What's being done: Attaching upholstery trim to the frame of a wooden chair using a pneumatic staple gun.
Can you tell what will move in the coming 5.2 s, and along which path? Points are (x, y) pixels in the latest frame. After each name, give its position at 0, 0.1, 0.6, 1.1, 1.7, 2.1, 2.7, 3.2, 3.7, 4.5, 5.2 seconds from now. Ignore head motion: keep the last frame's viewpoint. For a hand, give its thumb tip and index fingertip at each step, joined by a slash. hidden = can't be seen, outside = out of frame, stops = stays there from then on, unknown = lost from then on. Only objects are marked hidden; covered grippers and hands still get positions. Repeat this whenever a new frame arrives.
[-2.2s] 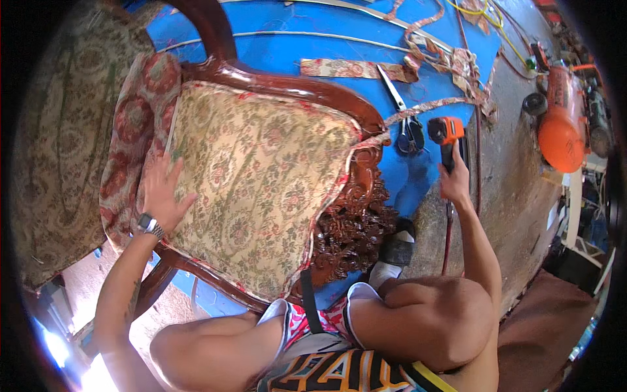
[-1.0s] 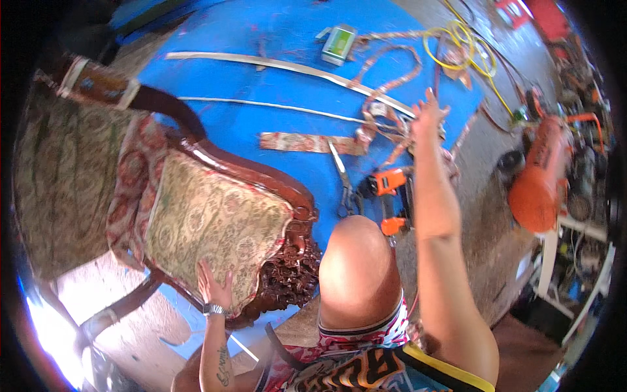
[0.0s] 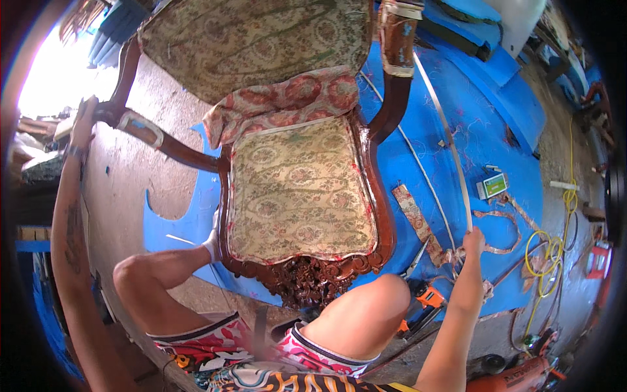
orange and black pneumatic staple gun: (423, 305) (423, 305) (423, 305) (423, 305) (423, 305) (423, 305) (423, 305) (423, 305) (423, 305) (423, 305) (344, 223)
long flat white trim strip: (448, 132) (444, 130) (511, 125) (235, 292) (159, 290) (219, 287) (146, 273) (149, 284) (156, 282) (202, 247) (213, 243)
left hand: (99, 112)/(92, 102) (101, 108)/(94, 98) (113, 120)/(100, 103) (246, 288)/(233, 229) (120, 204)/(117, 201) (143, 235)/(137, 226) (175, 286)/(181, 257) (202, 297)/(202, 300) (219, 225)/(229, 232) (262, 165)/(258, 169) (258, 150)/(254, 145)
right hand: (467, 232)/(473, 229) (467, 227)/(472, 226) (543, 215)/(538, 210) (296, 368)/(313, 345) (390, 373)/(407, 361) (376, 351)/(386, 341) (338, 323)/(363, 312) (239, 274)/(251, 267) (229, 228)/(235, 222) outside (310, 160)/(312, 168)

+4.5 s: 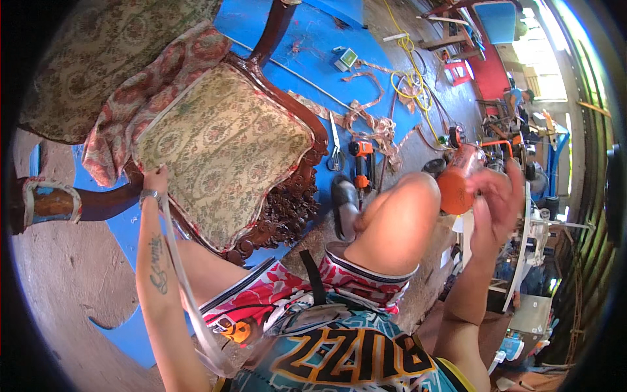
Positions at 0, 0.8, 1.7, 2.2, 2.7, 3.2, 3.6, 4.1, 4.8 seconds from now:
orange and black pneumatic staple gun: (362, 162) (333, 140) (397, 58) (190, 74) (168, 109) (165, 110) (163, 111) (163, 112) (192, 113)
long flat white trim strip: (186, 289) (203, 268) (222, 263) (223, 252) (223, 257) (219, 253) (217, 249) (213, 252) (245, 256)
left hand: (162, 169)/(158, 178) (152, 155)/(145, 155) (151, 163)/(140, 149) (150, 158)/(142, 150) (149, 164)/(140, 152) (147, 162)/(142, 156) (147, 162)/(143, 156) (147, 163)/(143, 157) (154, 165)/(141, 160)
right hand: (467, 200)/(487, 163) (289, 77)/(283, 87) (394, 85)/(393, 88) (184, 108)/(188, 98) (164, 129)/(167, 125) (161, 127)/(164, 124) (160, 128)/(161, 125) (163, 125)/(163, 122) (193, 131)/(194, 125)

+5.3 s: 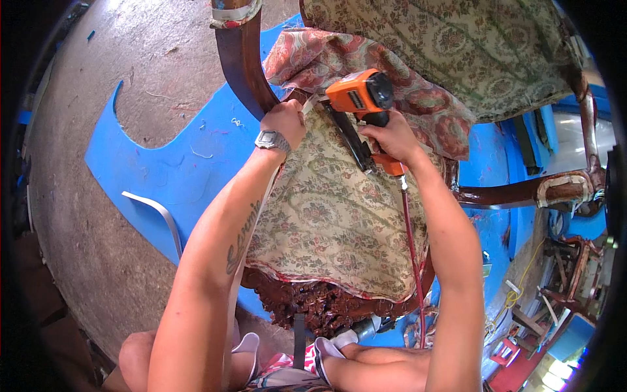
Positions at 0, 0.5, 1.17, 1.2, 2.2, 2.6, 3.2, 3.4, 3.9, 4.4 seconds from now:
orange and black pneumatic staple gun: (364, 113) (356, 107) (354, 102) (354, 102) (357, 103) (358, 107) (359, 108) (370, 106) (367, 153) (364, 152)
long flat white trim strip: (236, 289) (230, 293) (225, 302) (225, 303) (309, 110) (310, 110) (232, 309) (263, 280) (284, 273) (303, 111)
left hand: (298, 116)/(297, 111) (300, 119)/(298, 116) (300, 122)/(301, 116) (301, 123)/(301, 117) (302, 120)/(300, 118) (301, 123)/(301, 120) (298, 127)/(300, 114) (304, 126)/(300, 110) (303, 133)/(303, 127) (299, 133)/(294, 126)
right hand: (362, 128)/(363, 121) (355, 125)/(357, 115) (358, 120)/(359, 111) (358, 120)/(358, 111) (360, 123)/(360, 110) (363, 128)/(362, 115) (359, 125)/(360, 114) (367, 125)/(370, 113) (376, 174)/(371, 141) (367, 177)/(367, 142)

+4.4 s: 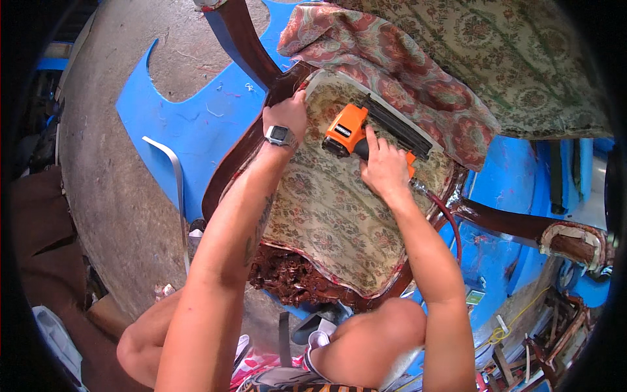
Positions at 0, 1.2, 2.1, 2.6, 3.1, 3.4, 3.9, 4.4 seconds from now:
orange and black pneumatic staple gun: (367, 137) (370, 89) (356, 88) (359, 86) (359, 86) (357, 92) (355, 91) (350, 98)
long flat white trim strip: (312, 86) (317, 78) (311, 83) (312, 82) (310, 87) (205, 247) (206, 262) (205, 276)
left hand: (304, 106)/(302, 99) (301, 107)/(313, 81) (304, 104)/(316, 87) (306, 102)/(318, 85) (296, 119)/(306, 92) (299, 109)/(303, 96) (296, 114)/(305, 94) (292, 119)/(302, 98)
right hand: (366, 163)/(371, 127) (366, 108)/(371, 104) (355, 105)/(358, 102) (361, 105)/(360, 102) (360, 101)/(361, 100) (359, 110)/(359, 104) (359, 108)/(362, 106) (354, 117)/(353, 110)

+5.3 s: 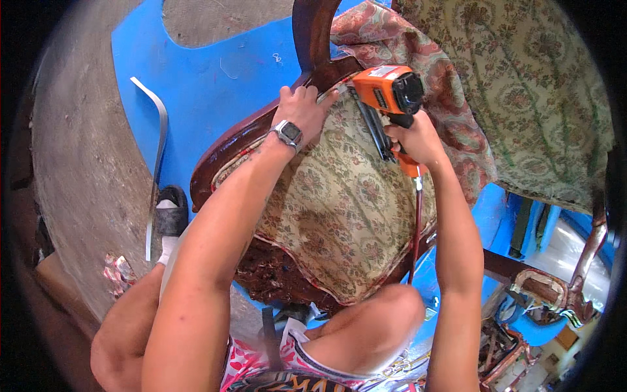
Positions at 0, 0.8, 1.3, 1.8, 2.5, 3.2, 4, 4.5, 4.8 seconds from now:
orange and black pneumatic staple gun: (389, 108) (409, 134) (380, 117) (377, 113) (368, 122) (362, 122) (359, 135) (353, 137) (354, 150)
long flat white trim strip: (171, 260) (242, 228) (239, 225) (232, 227) (230, 234) (221, 233) (227, 250) stops
left hand: (314, 108)/(334, 92) (305, 117)/(324, 93) (307, 119)/(325, 98) (301, 118)/(323, 102) (299, 122)/(319, 103) (293, 136)/(307, 113) (284, 161)/(300, 127) (273, 152)/(297, 125) (268, 151)/(296, 126)
right hand: (387, 131)/(387, 121) (406, 151)/(410, 144) (374, 143)/(379, 128) (373, 134)/(377, 119) (364, 147)/(367, 128) (360, 144)/(365, 129) (356, 160)/(358, 145) (351, 157)/(352, 143) (345, 171)/(347, 154)

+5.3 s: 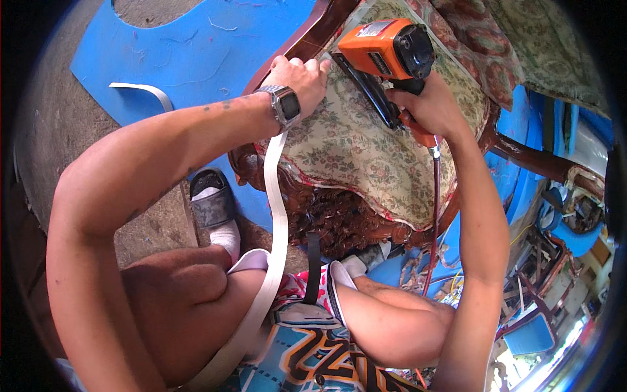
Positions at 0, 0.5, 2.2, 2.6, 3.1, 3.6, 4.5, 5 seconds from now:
orange and black pneumatic staple gun: (392, 72) (386, 70) (370, 86) (416, 88) (384, 83) (383, 84) (424, 111) (426, 115)
long flat white trim strip: (280, 220) (280, 220) (272, 227) (268, 221) (268, 222) (270, 222) (264, 212) (248, 200)
left hand: (300, 88)/(324, 56) (288, 104)/(306, 80) (286, 97)/(303, 74) (279, 105)/(301, 76) (279, 103)/(300, 77) (279, 106)/(302, 79) (275, 187)/(274, 184) (272, 180)/(248, 187)
right hand: (391, 95)/(391, 80) (387, 94)/(392, 82) (369, 113)/(373, 97) (405, 108)/(406, 104) (380, 109)/(381, 91) (379, 105)/(379, 86) (401, 120)/(425, 94) (265, 142)/(260, 148)

